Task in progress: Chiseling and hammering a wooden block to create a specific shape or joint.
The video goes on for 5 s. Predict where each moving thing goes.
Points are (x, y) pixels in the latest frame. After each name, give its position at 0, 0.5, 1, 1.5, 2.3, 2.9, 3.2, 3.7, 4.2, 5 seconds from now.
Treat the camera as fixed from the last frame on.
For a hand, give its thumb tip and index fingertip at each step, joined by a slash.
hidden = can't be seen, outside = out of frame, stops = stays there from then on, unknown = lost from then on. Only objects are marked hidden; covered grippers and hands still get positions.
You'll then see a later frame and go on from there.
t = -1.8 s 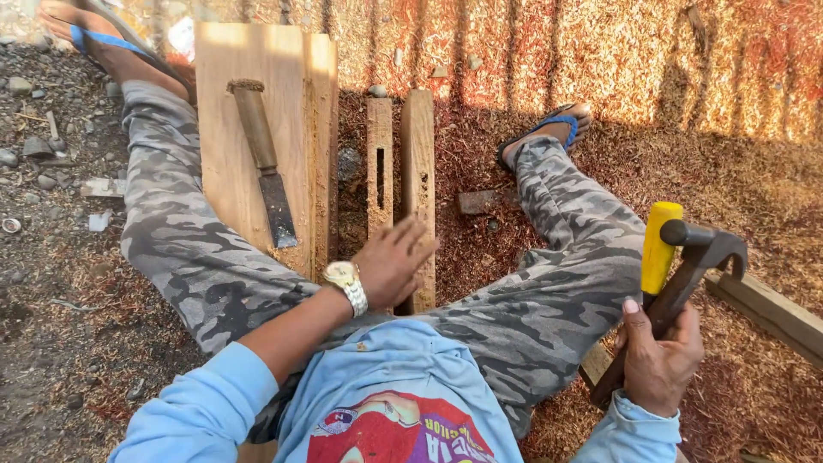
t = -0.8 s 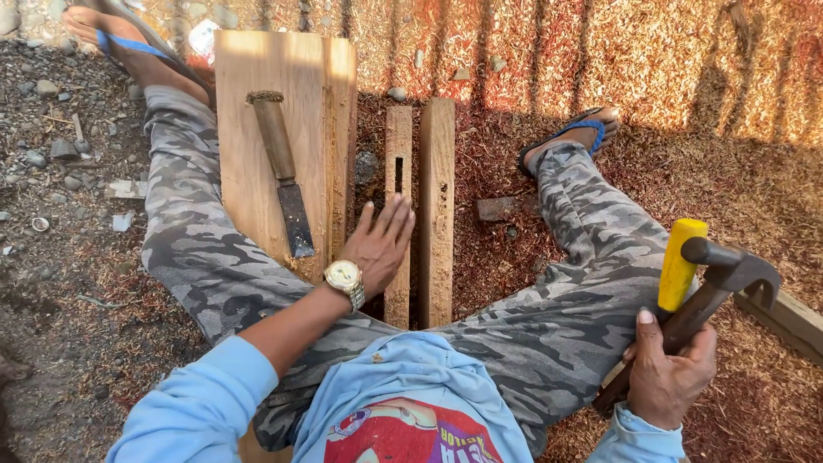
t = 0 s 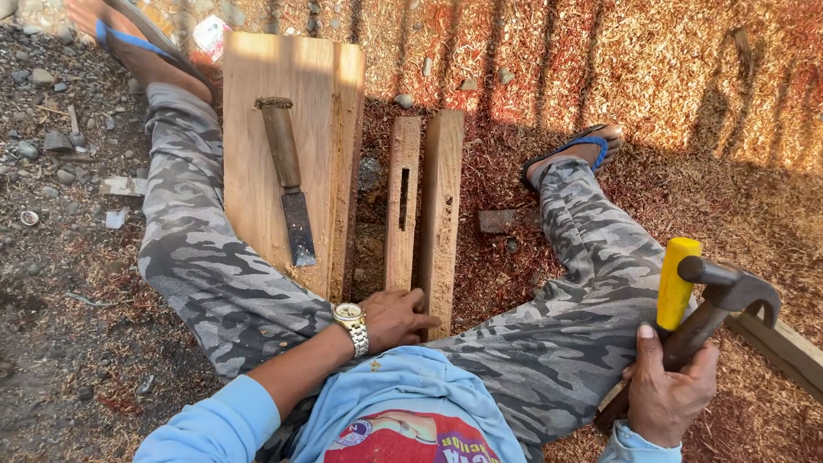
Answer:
claw hammer with dark wooden handle: (697, 327) (695, 325) (571, 308) (482, 306) (493, 294) (500, 295) (512, 296) (525, 301) (524, 308) (469, 301)
narrow chisel with yellow handle: (670, 315) (662, 319) (526, 306) (441, 311) (232, 165) (261, 160) (262, 160) (265, 214) stops
wide chisel with wooden handle: (288, 179) (288, 179) (288, 179) (288, 179) (288, 179) (288, 179) (307, 186) (330, 212) (375, 235) (393, 237)
left hand: (422, 347)/(429, 335) (392, 315)/(382, 310) (407, 432)/(434, 423) outside (252, 151)/(236, 136) (318, 165)/(278, 117) (322, 169)/(278, 116) (354, 210)/(337, 193) (422, 230)/(407, 218) (413, 231)/(414, 218)
right hand: (644, 327)/(665, 343) (647, 328)/(672, 344) (536, 331)/(546, 330) (459, 337)/(465, 320) (471, 318)/(473, 304) (480, 311)/(483, 300) (486, 317)/(492, 305) (496, 325)/(515, 298) (495, 345)/(532, 296) (458, 343)/(486, 288)

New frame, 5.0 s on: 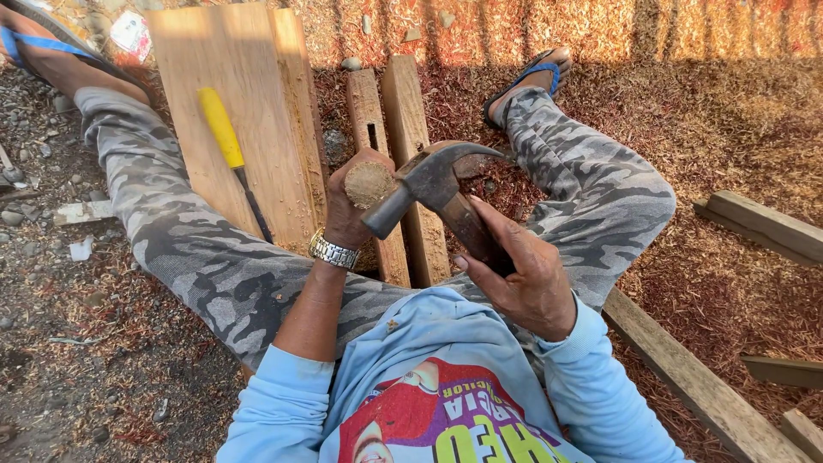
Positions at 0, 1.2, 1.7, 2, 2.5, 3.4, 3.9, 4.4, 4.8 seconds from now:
claw hammer with dark wooden handle: (460, 216) (411, 206) (421, 196) (422, 197) (412, 211) (425, 194) (451, 200) (436, 188) (448, 210)
wide chisel with wooden handle: (369, 188) (362, 204) (372, 195) (375, 192) (374, 206) (385, 181) (392, 166) (383, 153) (351, 94)
left hand: (388, 178)/(386, 167) (410, 196)/(399, 171) (409, 194)/(400, 174) (407, 197)/(401, 176) (406, 195)/(397, 183) (413, 197)/(403, 175) (412, 188)/(411, 178) (408, 192)/(404, 166) (388, 101)/(372, 103)
right hand: (459, 262)/(475, 197) (435, 246)/(430, 179) (437, 238)/(438, 173) (437, 241)/(441, 176) (436, 249)/(434, 184) (445, 242)/(455, 177) (452, 234)/(475, 166) (443, 230)/(450, 174) (445, 242)/(461, 190)

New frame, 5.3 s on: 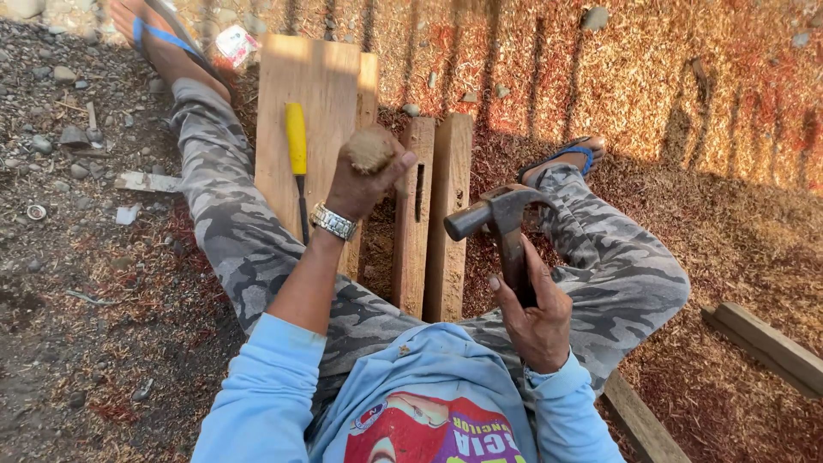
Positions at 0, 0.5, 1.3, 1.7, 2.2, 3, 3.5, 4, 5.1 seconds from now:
claw hammer with dark wooden handle: (511, 247) (524, 252) (514, 261) (508, 255) (491, 231) (466, 197) (467, 201) (484, 192) (469, 207)
wide chisel with wooden handle: (374, 157) (418, 190) (424, 186) (419, 186) (427, 182) (427, 189) (423, 190) (426, 175) (420, 193)
left hand: (415, 166)/(404, 164) (455, 195)/(437, 186) (458, 190)/(439, 180) (455, 191)/(438, 181) (456, 203)/(441, 164) (445, 199)/(452, 181) (453, 191)/(449, 165) (438, 196)/(442, 177) (447, 202)/(447, 177)
right hand: (495, 281)/(523, 237) (503, 287)/(539, 238) (498, 297)/(534, 248) (492, 293)/(528, 242) (484, 268)/(509, 212) (472, 243)/(486, 187) (475, 240)/(493, 181) (476, 233)/(498, 179) (473, 251)/(489, 197)

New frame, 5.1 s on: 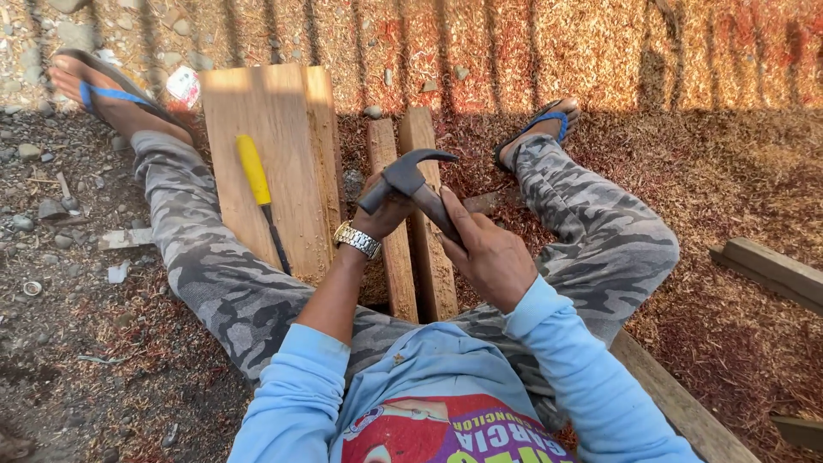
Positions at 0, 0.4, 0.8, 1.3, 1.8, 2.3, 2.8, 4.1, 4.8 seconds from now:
claw hammer with dark wooden handle: (432, 206) (450, 201) (459, 202) (479, 234) (483, 244) (464, 247) (444, 230) (450, 230) (519, 255)
wide chisel with wooden handle: (392, 197) (401, 196) (390, 146) (380, 173) (381, 198) (401, 208) (400, 214) (403, 215) (414, 263)
left hand: (422, 199)/(416, 175) (435, 201)/(430, 177) (417, 140)/(405, 133) (419, 172)/(402, 167) (422, 195)/(402, 190) (430, 216)/(419, 194) (435, 209)/(422, 188) (433, 214)/(425, 198) (442, 245)/(425, 239)
right hand: (446, 248)/(448, 192) (461, 232)/(468, 178) (467, 235)/(478, 180) (472, 267)/(488, 225) (470, 281)/(489, 230) (459, 281)/(471, 224) (452, 262)/(460, 211) (461, 261)/(472, 214) (495, 282)/(511, 275)

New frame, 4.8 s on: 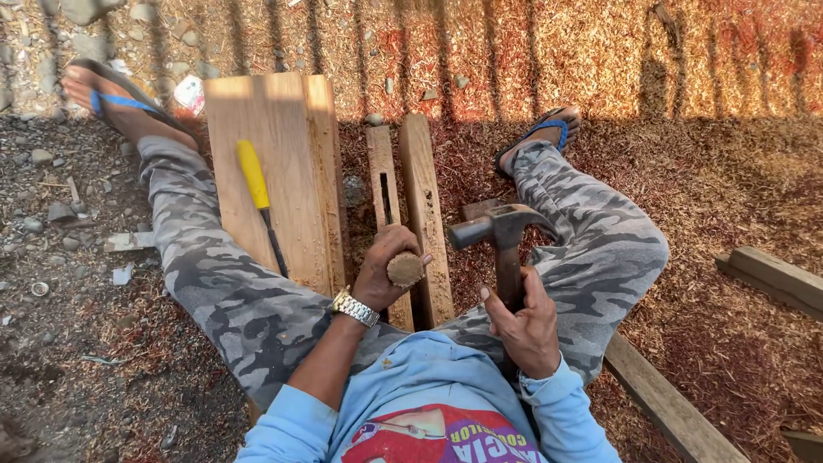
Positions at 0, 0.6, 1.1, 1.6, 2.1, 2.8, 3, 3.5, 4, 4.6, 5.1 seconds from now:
claw hammer with dark wooden handle: (507, 261) (501, 268) (528, 250) (492, 243) (451, 224) (422, 187) (429, 190) (434, 176) (480, 193) (439, 214) (434, 205)
wide chisel with wooden handle: (404, 268) (383, 222) (369, 190) (386, 176) (384, 167) (387, 180) (394, 185) (399, 168) (366, 168) (397, 202) (391, 182)
left hand: (432, 250)/(415, 243) (421, 215)/(402, 205) (407, 185)/(391, 178) (423, 174)/(404, 168) (415, 174)/(396, 151) (415, 176)/(399, 146) (421, 173)/(409, 146) (430, 175)/(420, 159) (401, 184)/(379, 155) (429, 191)/(415, 171) (413, 186)/(403, 159)
right hand: (482, 288)/(499, 281) (478, 293)/(501, 286) (491, 271)/(518, 263) (470, 263)/(497, 256) (449, 250)/(466, 230) (443, 228)/(461, 204) (449, 229)/(467, 206) (449, 221)/(468, 201) (467, 225)/(491, 206) (452, 247)/(469, 229) (454, 245)/(469, 227)

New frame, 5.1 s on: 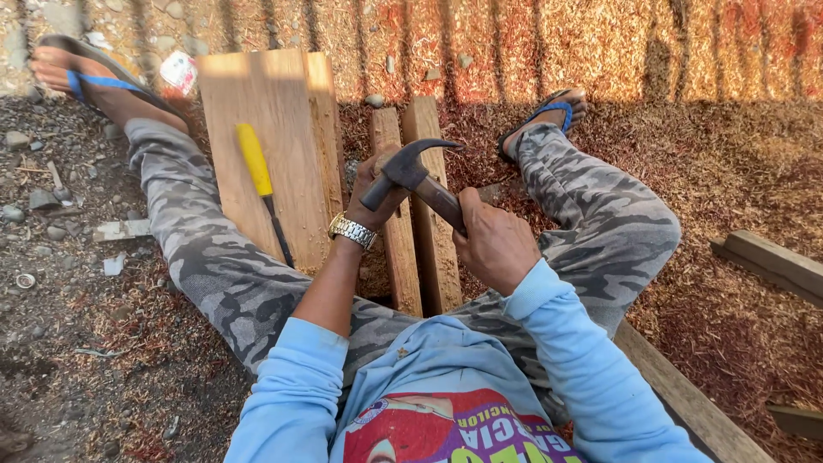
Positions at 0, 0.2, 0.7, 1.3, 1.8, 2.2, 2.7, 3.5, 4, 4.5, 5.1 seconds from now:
claw hammer with dark wooden handle: (436, 197) (458, 196) (463, 203) (435, 193) (435, 176) (441, 184) (458, 196) (425, 203) (435, 188) (454, 207) (450, 203)
wide chisel with wooden handle: (390, 175) (378, 166) (380, 163) (392, 181) (392, 170) (386, 181) (381, 174) (384, 195) (398, 179) (380, 168) (383, 163)
left hand: (412, 178)/(401, 152) (400, 175)/(380, 150) (405, 176)/(381, 143) (426, 174)/(412, 151) (424, 168)/(419, 156) (409, 175)/(396, 156) (418, 190)/(393, 154) (426, 179)/(410, 158) (428, 176)/(417, 154) (408, 160)/(384, 133) (417, 183)/(393, 147)
right hand: (457, 236)/(472, 218) (467, 232)/(481, 213) (470, 240)/(486, 221) (453, 231)/(471, 211) (454, 212)/(471, 197) (456, 221)/(474, 197) (466, 231)/(484, 206) (450, 234)/(466, 214) (455, 222)/(469, 203) (463, 240)/(475, 208) (457, 236)/(472, 216)

